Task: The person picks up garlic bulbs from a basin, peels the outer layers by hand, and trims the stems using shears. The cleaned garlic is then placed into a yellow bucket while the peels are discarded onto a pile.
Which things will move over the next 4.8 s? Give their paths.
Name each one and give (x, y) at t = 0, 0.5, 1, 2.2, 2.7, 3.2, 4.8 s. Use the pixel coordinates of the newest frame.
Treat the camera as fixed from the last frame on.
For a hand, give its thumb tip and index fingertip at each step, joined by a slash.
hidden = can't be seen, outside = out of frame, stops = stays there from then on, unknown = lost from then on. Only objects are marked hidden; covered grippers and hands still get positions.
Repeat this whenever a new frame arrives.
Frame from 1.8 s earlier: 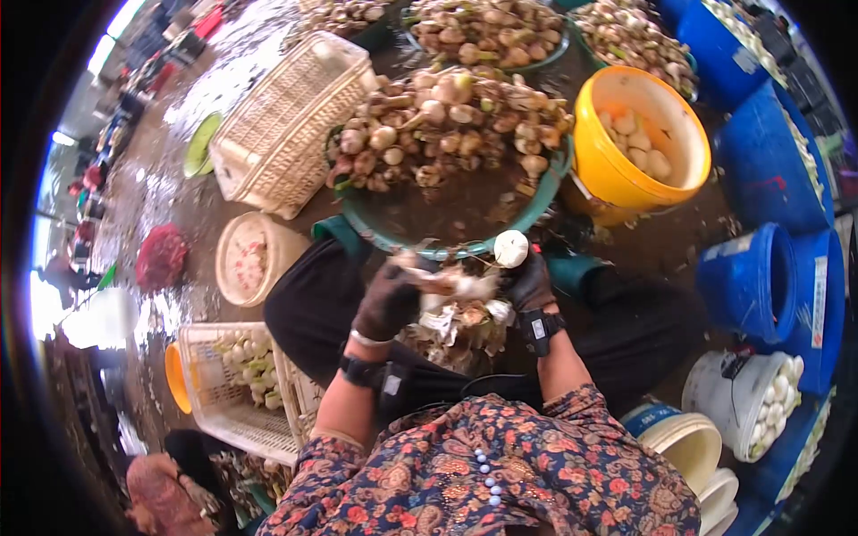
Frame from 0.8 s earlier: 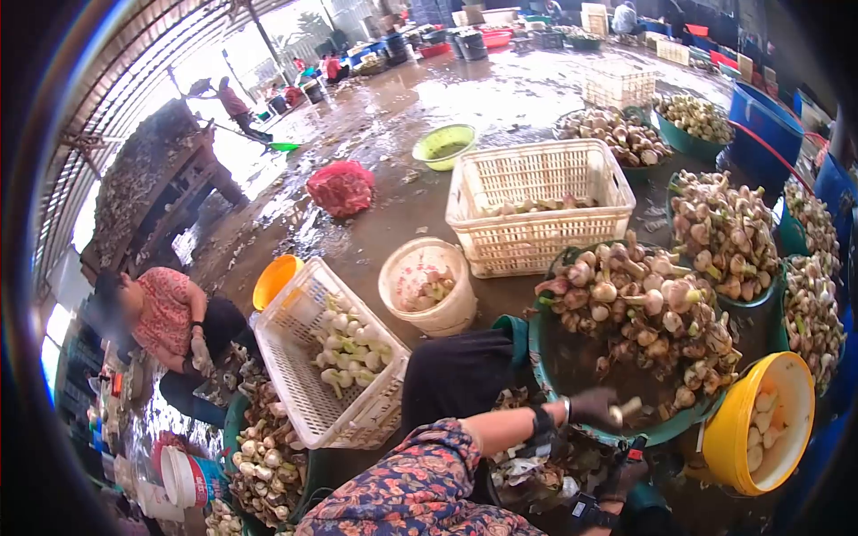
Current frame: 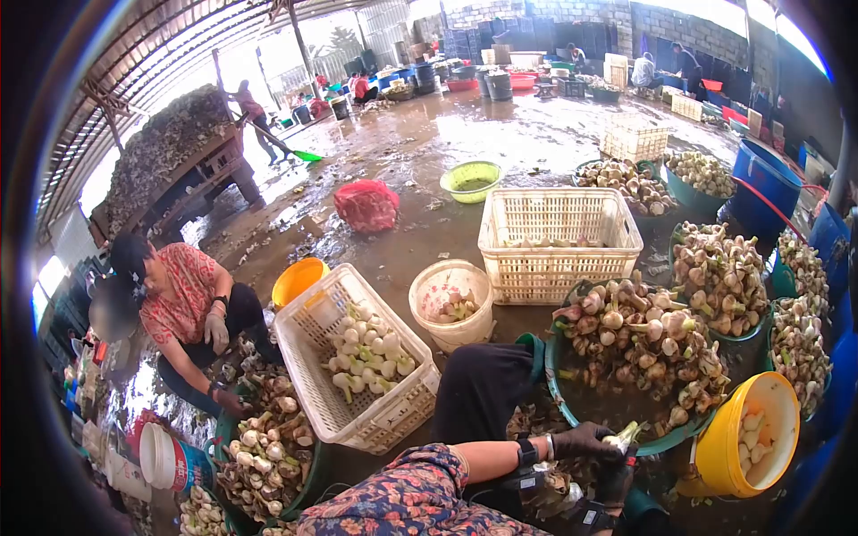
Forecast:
small cutter with red and black handle: (630, 460) (618, 461) (599, 457) (639, 460) (629, 451) (609, 452) (599, 463)
garlic bulb: (615, 445) (601, 464) (602, 431) (613, 456) (602, 463) hidden hidden
garlic bulb: hidden hidden hidden hidden (615, 435) (597, 448) (597, 424)
left hand: (614, 456)/(614, 450) (595, 458)/(598, 451) (601, 419)/(608, 425) (573, 388)/(566, 378) (612, 448)/(625, 427) (589, 467)/(612, 436) (604, 410)/(604, 416)
right hand: (632, 446)/(614, 442) (624, 448)/(605, 451) (606, 449)/(613, 438) (637, 452)/(633, 444) (599, 451)/(626, 432) (612, 444)/(608, 452) (597, 455)/(619, 439)

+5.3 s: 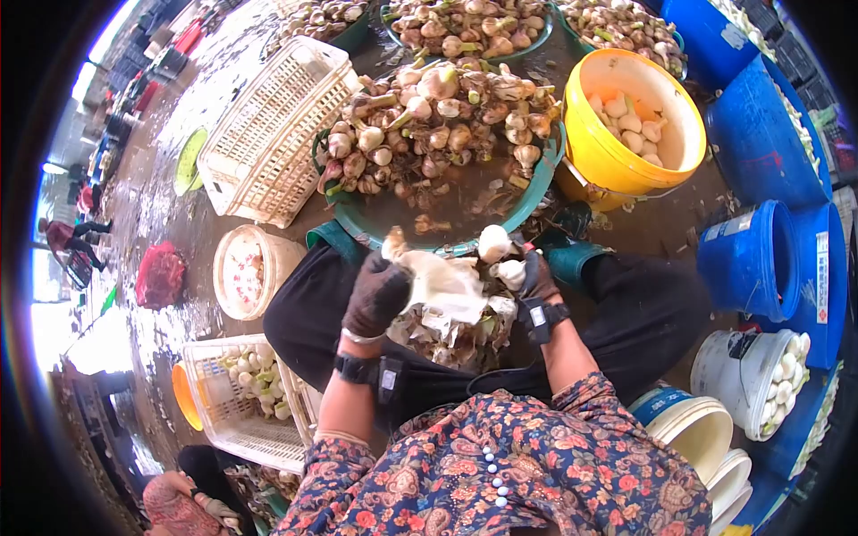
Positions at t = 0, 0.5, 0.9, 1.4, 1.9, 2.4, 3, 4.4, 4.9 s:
small cutter with red and black handle: (528, 249) (521, 243) (529, 241) (519, 240) (509, 239) (499, 238) (514, 242) (476, 269) (533, 232)
garlic bulb: (511, 273) (507, 278) (506, 269) (505, 266) (585, 179) hidden hidden hidden hidden
garlic bulb: (495, 244) (488, 249) (501, 232) (500, 231) (577, 137) hidden hidden hidden hidden
garlic bulb: hidden hidden hidden hidden hidden (478, 240) (480, 238) (449, 252) (508, 240)
left hand: (409, 259)/(418, 254) (475, 287)/(476, 277) (450, 279)/(443, 259) (512, 325)/(509, 314) (448, 232)/(440, 211) (489, 255)/(483, 226) (483, 248)/(482, 230) (445, 241)/(453, 244) (432, 334)/(426, 319)
right hand: (505, 248)/(499, 239) (510, 232)/(495, 237) (517, 236)/(493, 230) (520, 235)/(501, 231) (625, 179)/(596, 155) (493, 224)/(498, 242) (507, 226)/(482, 242) (468, 261)/(476, 245) (524, 222)/(512, 227)

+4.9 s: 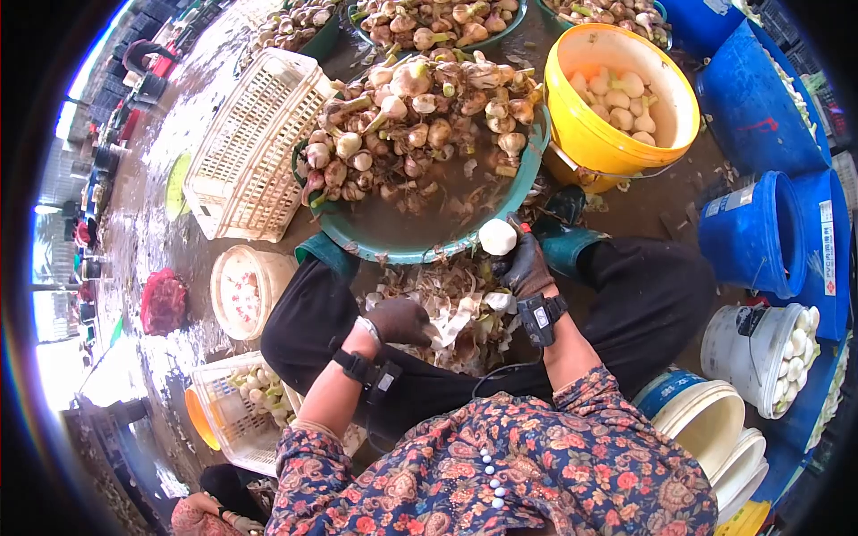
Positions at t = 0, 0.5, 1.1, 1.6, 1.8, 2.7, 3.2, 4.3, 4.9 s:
small cutter with red and black handle: (523, 226) (492, 235) (492, 232) (499, 230) (500, 225) (478, 259) (485, 255) (474, 265) (489, 249)
garlic bulb: (497, 237) (479, 263) (484, 262) (489, 260) (490, 255) (487, 289) (470, 304) (472, 292) (484, 275)
garlic bulb: hidden hidden hidden hidden hidden (453, 267) (440, 262) (411, 262) (448, 263)
left hand: (429, 340)/(422, 325) (407, 204)/(394, 179) (437, 227)/(434, 219) (450, 217)/(453, 217) (475, 216)/(478, 209) (463, 287)/(445, 237) (456, 278)/(454, 248) (401, 262)/(415, 250) (417, 299)/(421, 281)
right hand: (513, 216)/(501, 223) (481, 225)/(466, 236) (479, 221)/(472, 234) (490, 215)/(483, 232) (490, 212)/(484, 228) (466, 256)/(470, 261) (471, 244)/(443, 268) (464, 264)/(455, 264) (477, 245)/(474, 244)

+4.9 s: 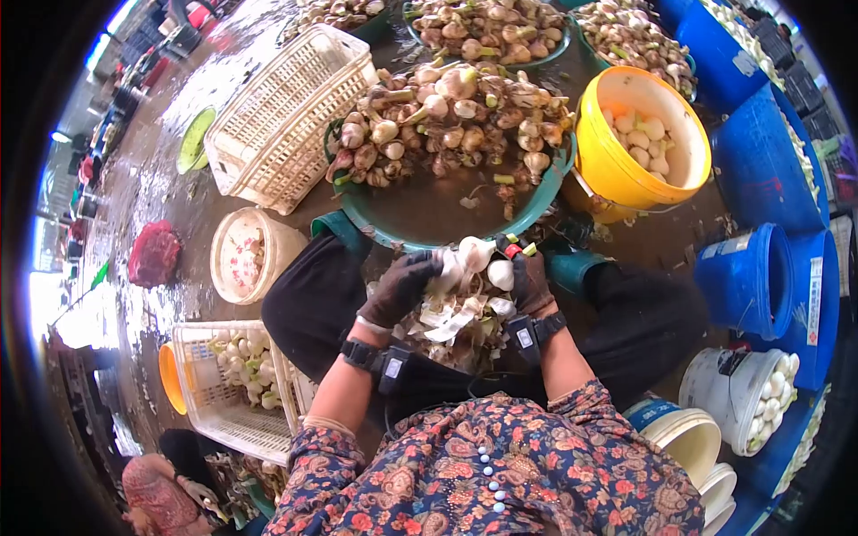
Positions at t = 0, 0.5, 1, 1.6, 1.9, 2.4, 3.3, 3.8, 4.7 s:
small cutter with red and black handle: (511, 249) (513, 254) (532, 239) (644, 201) (515, 227) (493, 247) (497, 259) (500, 266) (514, 252)
garlic bulb: (503, 273) (510, 275) (515, 267) (653, 123) hidden hidden hidden hidden hidden
garlic bulb: (473, 255) (484, 261) (495, 241) (625, 87) hidden hidden hidden hidden hidden
garlic bulb: hidden hidden hidden hidden (492, 217) (469, 262) (463, 277) (477, 276) (483, 265)
left hand: (441, 282)/(448, 265) (476, 265)/(475, 244) (448, 300)/(433, 292) (509, 211)/(514, 197) (492, 233)/(492, 224) (468, 281)/(456, 263) (469, 277)/(473, 273) (471, 278)/(471, 269) (461, 284)/(465, 275)
right hand: (501, 243)/(498, 242) (500, 245)/(499, 239) (513, 245)/(509, 244) (639, 186)/(601, 172) (510, 215)/(506, 228) (483, 239)/(482, 254) (488, 257)/(475, 272) (492, 265)/(480, 271) (511, 238)/(504, 245)

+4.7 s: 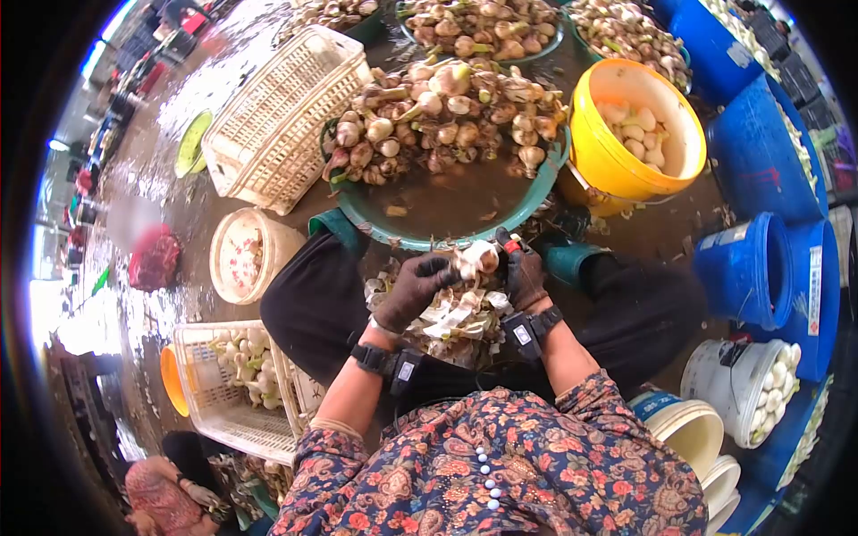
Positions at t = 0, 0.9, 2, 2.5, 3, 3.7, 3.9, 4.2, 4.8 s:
small cutter with red and black handle: (509, 245) (513, 238) (514, 247) (507, 246) (490, 276) (464, 288) (468, 279) (505, 247) (554, 233)
garlic bulb: (479, 259) (502, 262) (502, 294) (513, 304) hidden hidden hidden hidden (521, 280)
large garlic bulb: hidden hidden (478, 245) (485, 256) (472, 250) (452, 244) (451, 246) (455, 244) (525, 227)
left hand: (457, 277)/(460, 269) (460, 157)/(439, 149) (475, 258)/(478, 236) (479, 266)/(481, 240) (449, 228)/(455, 230) (451, 248)/(452, 225) (440, 225)/(451, 226) (440, 234)/(448, 235) (423, 229)/(431, 238)
right hand: (506, 231)/(500, 239) (506, 231)/(501, 227) (507, 232)/(495, 244) (501, 231)/(486, 249) (472, 273)/(477, 237) (464, 285)/(458, 257) (467, 269)/(470, 248) (496, 238)/(491, 244) (549, 232)/(531, 230)

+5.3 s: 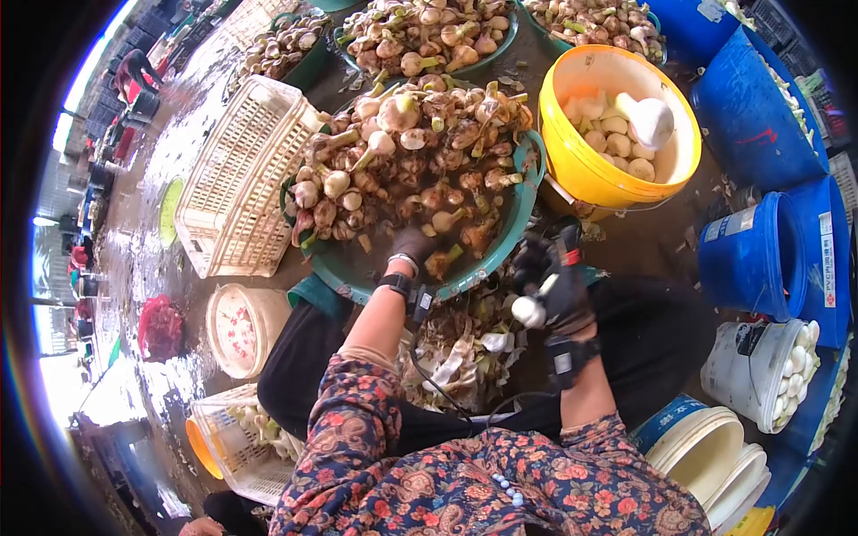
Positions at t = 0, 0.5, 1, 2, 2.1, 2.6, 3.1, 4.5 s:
small cutter with red and black handle: (571, 255) (481, 287) (494, 303) (484, 307) (499, 293) (515, 269) (278, 64) (490, 303)
garlic bulb: (528, 311) (510, 342) (492, 372) (486, 352) (485, 350) (501, 326) (236, 152) hidden
garlic bulb: hidden (450, 289) (467, 305) (432, 307) (464, 309) (484, 267) (192, 105) hidden
left hand: (443, 245)/(421, 233) (471, 309)/(455, 276) (479, 325)/(463, 289) (417, 303)/(428, 299) (414, 318)/(425, 316) (437, 294)/(426, 270) (431, 246)/(438, 242) (465, 327)/(448, 295)
right hand: (574, 232)/(529, 242) (470, 276)/(474, 289) (485, 309)/(475, 301) (471, 300)/(468, 307) (490, 284)/(475, 293) (504, 271)/(498, 267) (267, 66)/(266, 66) (479, 293)/(461, 308)

